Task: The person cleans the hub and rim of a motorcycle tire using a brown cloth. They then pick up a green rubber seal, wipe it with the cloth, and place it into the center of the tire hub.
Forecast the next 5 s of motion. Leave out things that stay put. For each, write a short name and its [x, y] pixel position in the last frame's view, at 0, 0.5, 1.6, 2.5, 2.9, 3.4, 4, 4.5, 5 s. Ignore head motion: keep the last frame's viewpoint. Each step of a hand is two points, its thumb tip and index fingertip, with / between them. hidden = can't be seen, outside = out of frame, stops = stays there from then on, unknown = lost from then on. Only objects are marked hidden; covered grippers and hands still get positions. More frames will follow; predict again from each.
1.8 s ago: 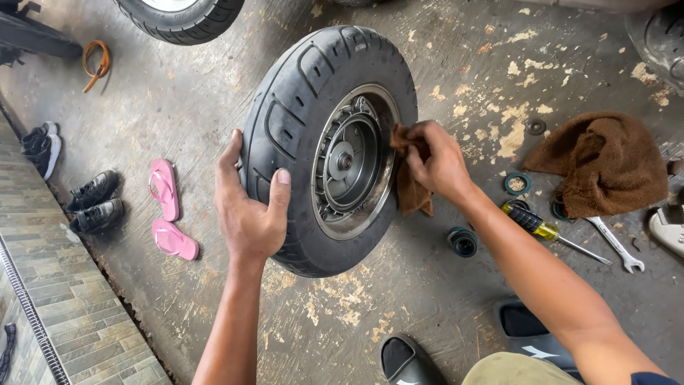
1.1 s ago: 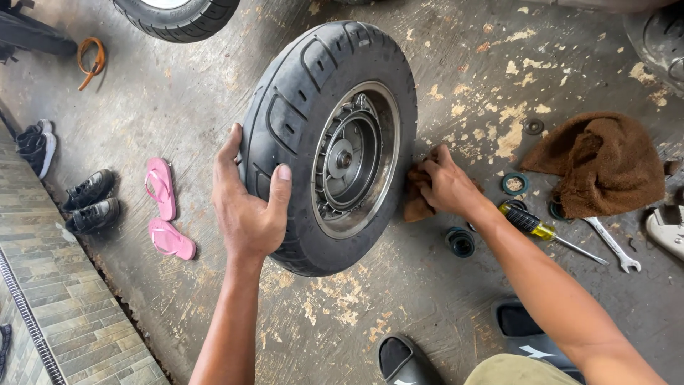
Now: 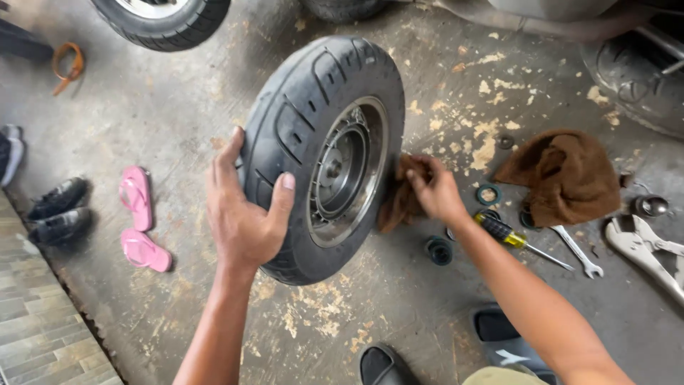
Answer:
small brown cloth: [400, 196] [403, 206] [402, 194] [400, 206] [392, 208] [390, 198] [394, 195] [407, 182] [393, 178]
left hand: [287, 177]/[239, 130] [287, 179]/[237, 131] [278, 176]/[230, 132] [274, 175]/[230, 132] [279, 176]/[235, 133] [275, 173]/[231, 129] [269, 177]/[225, 135] stops
right hand: [405, 177]/[408, 161] [406, 176]/[410, 177] [363, 197]/[357, 166] [354, 213]/[344, 186] [344, 218]/[343, 190] [342, 207]/[333, 187] [348, 197]/[339, 184] [342, 174]/[341, 158] [337, 179]/[335, 161]

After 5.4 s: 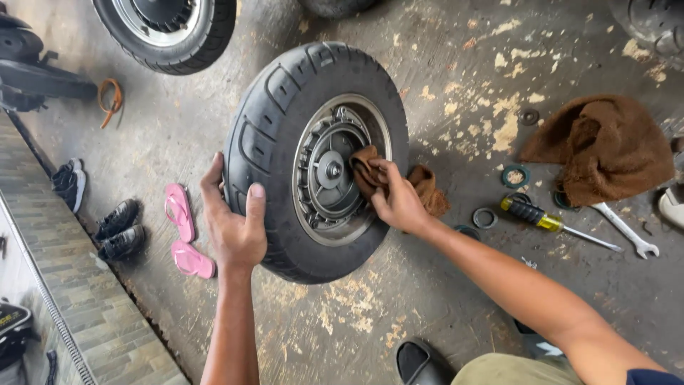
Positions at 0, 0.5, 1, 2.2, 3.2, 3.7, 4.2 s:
left hand: [259, 187]/[219, 156] [262, 187]/[220, 157] [269, 184]/[227, 151] [277, 200]/[220, 154] [286, 197]/[229, 151] stops
right hand: [375, 193]/[370, 165] [356, 161]/[348, 146] [349, 163]/[342, 152] [365, 205]/[361, 177] [341, 186]/[336, 166] [332, 178]/[337, 164] [343, 179]/[337, 163]

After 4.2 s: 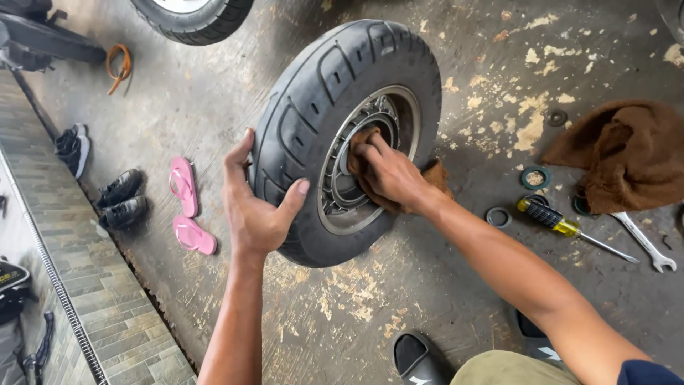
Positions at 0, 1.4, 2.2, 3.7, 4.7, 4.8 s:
motorcycle wheel with black tire: [345, 143] [341, 146] [342, 139] [324, 166] [325, 161] [326, 159]
small brown cloth: [425, 178] [409, 191] [401, 199] [401, 224] [403, 215] [406, 221]
left hand: [307, 183]/[249, 133] [301, 183]/[247, 132] [273, 191]/[233, 142] [270, 188]/[226, 137] [286, 176]/[234, 139] [288, 173]/[236, 139]
right hand: [361, 165]/[356, 149] [353, 205]/[346, 189] [336, 205]/[338, 198] [417, 203]/[417, 210] [374, 138]/[379, 124] [370, 137]/[370, 123]

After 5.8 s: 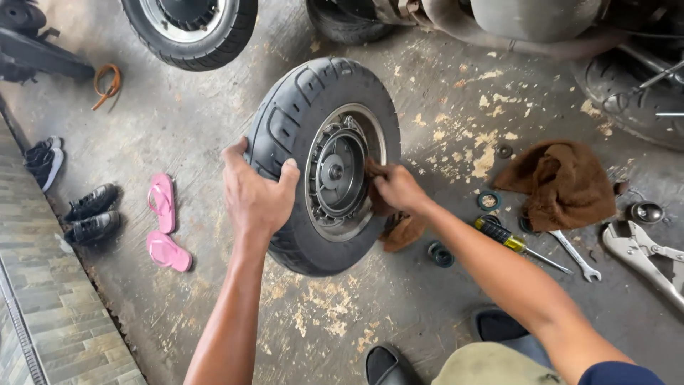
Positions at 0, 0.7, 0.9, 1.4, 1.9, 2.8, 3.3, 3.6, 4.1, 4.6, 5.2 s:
motorcycle wheel with black tire: [324, 167] [319, 168] [320, 166] [322, 163] [328, 162] [332, 159] [332, 160] [327, 156] [317, 149] [315, 150] [322, 152]
small brown cloth: [395, 222] [398, 219] [414, 218] stops
large brown towel: [559, 184] [559, 184] [559, 184] [559, 184] [559, 184] [559, 184] [559, 184] [559, 184] [591, 179] stops
green rubber seal: [488, 200] [488, 200] [488, 200] [479, 211] [463, 230] [443, 234] [466, 209] [474, 200] stops
green rubber seal: [526, 224] [526, 224] [526, 224] [526, 224] [526, 224] [526, 224] [526, 224] [526, 224] [526, 224] [526, 224] [538, 262]
left hand: [288, 164]/[243, 140] [290, 167]/[242, 141] [288, 169]/[242, 141] [292, 165]/[245, 140] [295, 173]/[249, 142] [294, 174]/[249, 143] [296, 168]/[259, 139] [289, 167]/[253, 138] [275, 164]/[237, 157] [275, 164]/[238, 156] [281, 167]/[247, 137]
right hand: [375, 180]/[367, 171] [409, 225]/[411, 194] [434, 234]/[438, 220] [487, 212]/[496, 191] [456, 252]/[464, 205] [453, 257]/[456, 246] [475, 222]/[473, 193] [587, 214]/[589, 181] [602, 197]/[601, 185] [543, 248]/[544, 220] [559, 285]/[534, 244]

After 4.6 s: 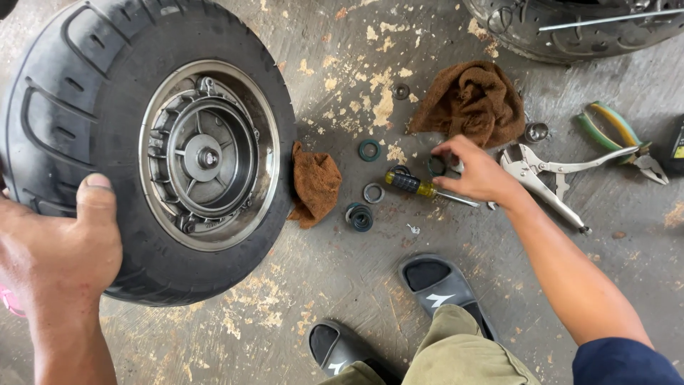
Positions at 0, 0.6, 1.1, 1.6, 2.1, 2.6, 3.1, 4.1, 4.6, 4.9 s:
motorcycle wheel with black tire: [150, 148] [147, 153] [157, 158] [156, 155] [161, 155] [160, 160] [157, 161] stops
small brown cloth: [314, 185] [314, 185] [314, 185] [314, 185] [314, 185] [314, 185] [304, 217] [295, 230] stops
green rubber seal: [369, 150] [369, 150] [369, 150] [369, 150] [353, 141] [343, 137] [334, 140] stops
green rubber seal: [436, 165] [431, 209] [425, 168] [421, 144] stops
left hand: [89, 185]/[18, 190] [88, 191]/outside [104, 187]/[9, 165] [100, 191]/[3, 166] [109, 189]/[11, 168] [107, 188]/[10, 166] [111, 183]/[13, 160] [120, 186]/[14, 166] [120, 189]/[18, 168] [125, 190]/[25, 170]
right hand: [440, 182]/[436, 154] [451, 230]/[422, 194] [395, 143]/[393, 143] [378, 165]/[366, 136] [356, 151]/[361, 135] [341, 145]/[339, 147] [312, 206]/[321, 208] [266, 197]/[278, 191] [262, 195]/[236, 175] [273, 193]/[249, 177]

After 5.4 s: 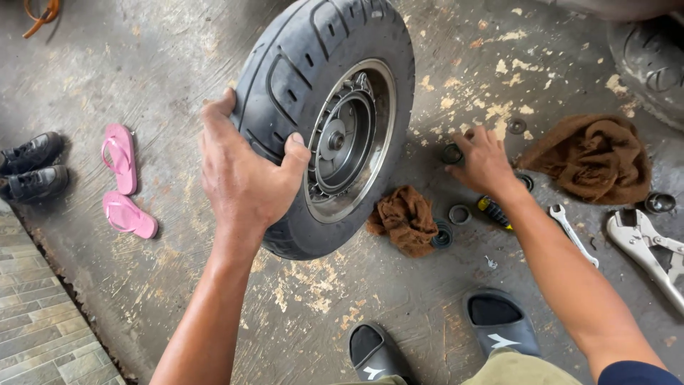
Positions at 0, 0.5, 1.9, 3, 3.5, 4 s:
motorcycle wheel with black tire: [324, 126] [324, 123] [345, 117] [342, 114] [347, 107] [351, 111]
green rubber seal: [452, 153] [421, 153] [404, 183] [416, 168] [374, 157] [370, 159]
left hand: [290, 140]/[229, 97] [284, 144]/[220, 101] [320, 161]/[292, 100] [322, 167]/[318, 118] [402, 197]/[373, 123] [390, 190]/[364, 137]
right hand: [449, 165]/[453, 131] [414, 169]/[419, 135] [392, 205]/[416, 156] [437, 160]/[400, 149] [400, 143]/[382, 134] [395, 144]/[382, 141]

